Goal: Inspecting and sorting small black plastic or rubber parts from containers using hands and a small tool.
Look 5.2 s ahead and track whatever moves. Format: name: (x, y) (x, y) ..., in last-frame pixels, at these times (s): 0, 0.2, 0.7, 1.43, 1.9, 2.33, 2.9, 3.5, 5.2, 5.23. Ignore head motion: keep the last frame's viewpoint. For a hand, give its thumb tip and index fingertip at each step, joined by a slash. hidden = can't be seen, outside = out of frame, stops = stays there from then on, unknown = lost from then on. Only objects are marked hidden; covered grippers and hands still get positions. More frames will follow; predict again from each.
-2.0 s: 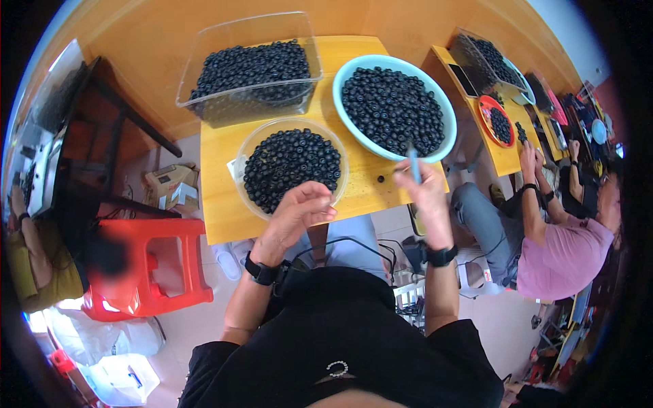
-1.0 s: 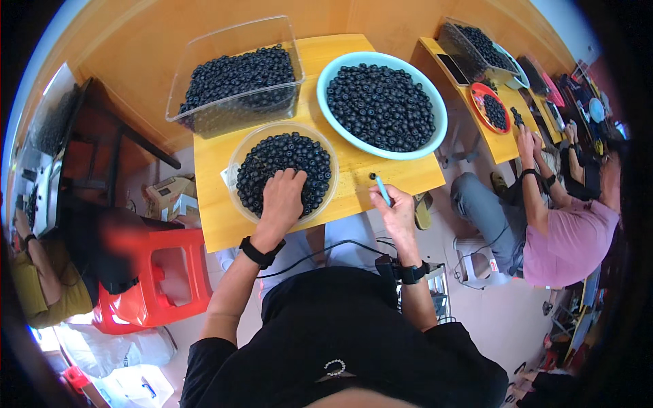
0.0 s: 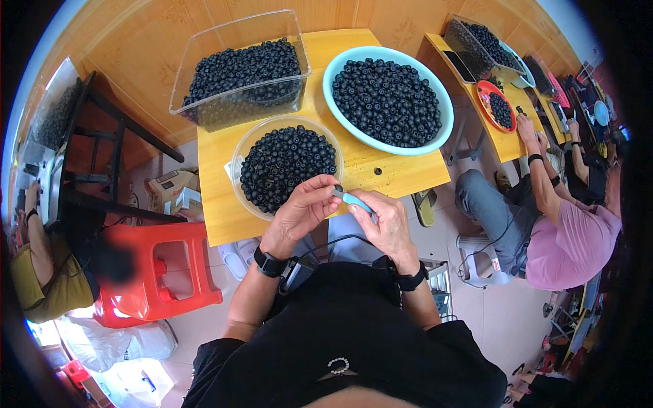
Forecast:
small knife with light blue handle: (353, 201) (355, 200) (364, 196) (364, 193) (393, 170) (425, 114) (389, 183) (350, 199) (355, 207) (355, 206)
small black ring-shaped part: (339, 189) (340, 188) (343, 193) (346, 207) hidden hidden hidden hidden hidden hidden
left hand: (329, 188)/(335, 181) (330, 188)/(336, 182) (334, 192)/(339, 187) (342, 203)/(342, 193) (327, 196)/(329, 190) (282, 185)/(283, 179) (308, 188)/(307, 180) (318, 184)/(323, 180) (337, 202)/(338, 194) (337, 204)/(339, 194)
right hand: (353, 207)/(353, 196) (354, 207)/(356, 196) (365, 199)/(364, 190) (349, 206)/(348, 201) (377, 182)/(377, 177) (409, 121)/(411, 111) (380, 186)/(378, 185) (350, 205)/(348, 195) (346, 213)/(349, 198) (345, 214)/(346, 200)

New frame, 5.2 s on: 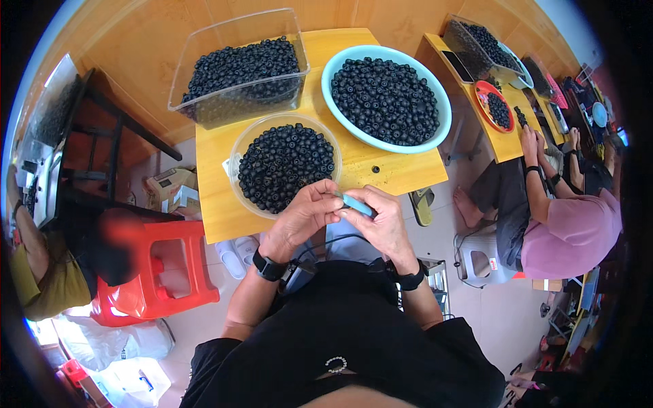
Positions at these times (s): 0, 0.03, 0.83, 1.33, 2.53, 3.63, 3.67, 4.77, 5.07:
small knife with light blue handle: (354, 204) (354, 203) (391, 141) (376, 177) (350, 199) (355, 200) (357, 198) (380, 180) (375, 185)
left hand: (336, 199)/(338, 191) (337, 201)/(338, 192) (288, 180)/(284, 169) (296, 175)/(292, 167) (325, 185)/(329, 177) (341, 200)/(342, 187) (341, 198)/(343, 186) (294, 189)/(292, 177) (299, 187)/(296, 177)
right hand: (346, 210)/(348, 195) (344, 212)/(346, 197) (386, 143)/(390, 133) (372, 183)/(375, 178) (347, 204)/(350, 193) (347, 210)/(348, 194) (349, 209)/(349, 194) (374, 186)/(377, 180) (369, 190)/(371, 184)

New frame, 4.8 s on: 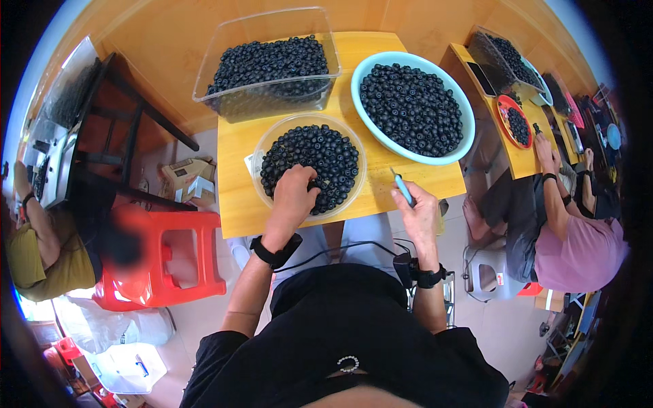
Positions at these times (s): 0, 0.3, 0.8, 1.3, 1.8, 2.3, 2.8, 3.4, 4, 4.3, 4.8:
small knife with light blue handle: (402, 188) (396, 192) (385, 200) (374, 207) (377, 206) (399, 196) (378, 205) (427, 77) (406, 188) (395, 191) (376, 209)
small black ring-shaped part: hidden hidden (342, 185) (359, 192) (361, 194) (363, 210) (367, 205) hidden hidden hidden hidden
left hand: (315, 190)/(314, 177) (320, 188)/(317, 178) (340, 194)/(340, 177) (351, 193)/(354, 183) (352, 193)/(355, 186) (356, 207)/(358, 202) (362, 202)/(363, 191) (296, 179)/(296, 174) (298, 196)/(293, 189) (300, 195)/(295, 185) (340, 194)/(350, 184)
right hand: (396, 193)/(398, 187) (390, 197)/(392, 190) (379, 204)/(382, 195) (371, 213)/(373, 203) (374, 212)/(377, 203) (398, 197)/(399, 192) (368, 214)/(371, 197) (422, 84)/(428, 74) (399, 191)/(402, 186) (387, 196)/(390, 191) (375, 213)/(376, 201)

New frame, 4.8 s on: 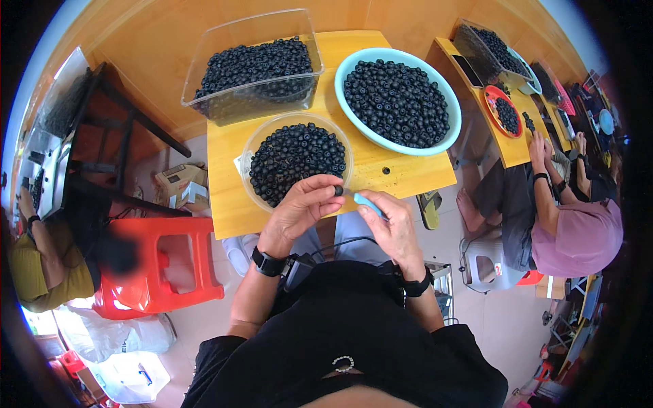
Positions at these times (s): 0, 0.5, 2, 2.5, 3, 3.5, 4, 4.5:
small knife with light blue handle: (364, 202) (361, 204) (380, 188) (431, 140) (406, 180) (374, 196) (358, 200) (369, 189)
small black ring-shaped part: hidden hidden hidden hidden hidden (318, 179) (342, 187) (344, 195)
left hand: (328, 190)/(338, 180) (335, 192)/(340, 185) (343, 203)/(344, 191) (269, 179)/(269, 175) (288, 193)/(295, 184) (310, 178)/(317, 167) (333, 188)/(338, 178) (336, 188)/(339, 182)
right hand: (363, 206)/(364, 194) (359, 210)/(361, 199) (361, 199)/(361, 192) (419, 142)/(428, 131) (399, 182)/(402, 175) (368, 201)/(368, 190) (356, 207)/(358, 194) (368, 194)/(369, 184)

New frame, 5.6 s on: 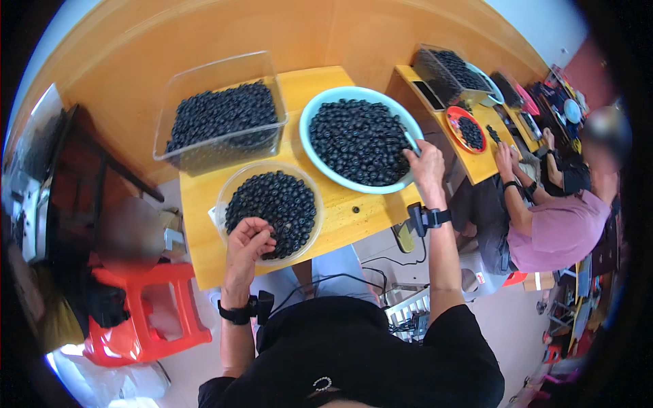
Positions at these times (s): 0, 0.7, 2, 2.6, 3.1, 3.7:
small knife with light blue handle: (411, 141) (372, 215) (332, 242) (333, 241) (359, 219) (340, 238)
small black ring-shaped part: hidden hidden (314, 228) (316, 229) (322, 244) (323, 251)
left hand: (267, 232)/(265, 224) (268, 229)/(268, 218) (306, 229)/(310, 220) (308, 229)/(313, 221) (314, 243)/(319, 237) (321, 248)/(320, 234)
right hand: (408, 151)/(415, 145) (365, 221)/(368, 215) (330, 247)/(329, 238) (331, 246)/(333, 237) (357, 224)/(360, 219) (327, 245)/(322, 245)

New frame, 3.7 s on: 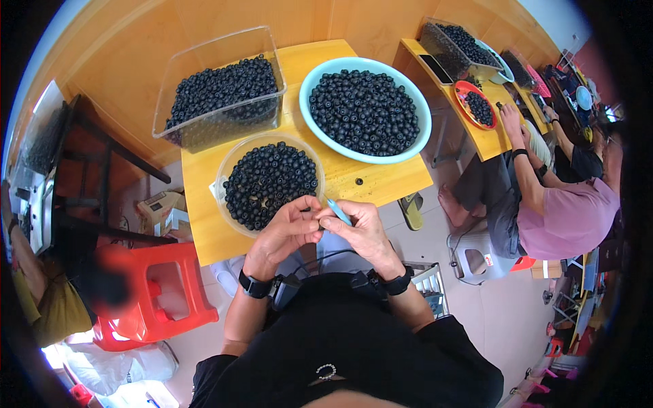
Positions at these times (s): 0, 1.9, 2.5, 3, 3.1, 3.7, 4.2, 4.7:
small knife with light blue handle: (338, 212) (360, 203) (347, 213) (331, 219) (331, 219) (336, 220) (337, 217) (351, 210)
left hand: (317, 223)/(318, 208) (258, 202)/(258, 193) (300, 205)/(306, 194) (306, 208)/(311, 198) (306, 208)/(311, 199) (311, 208)/(313, 202) stops
right hand: (324, 219)/(319, 220) (350, 207)/(349, 205) (339, 217)/(339, 211) (329, 225)/(328, 214) (329, 225)/(329, 214) (335, 226)/(336, 212) (337, 219)/(338, 208) (341, 217)/(343, 204)

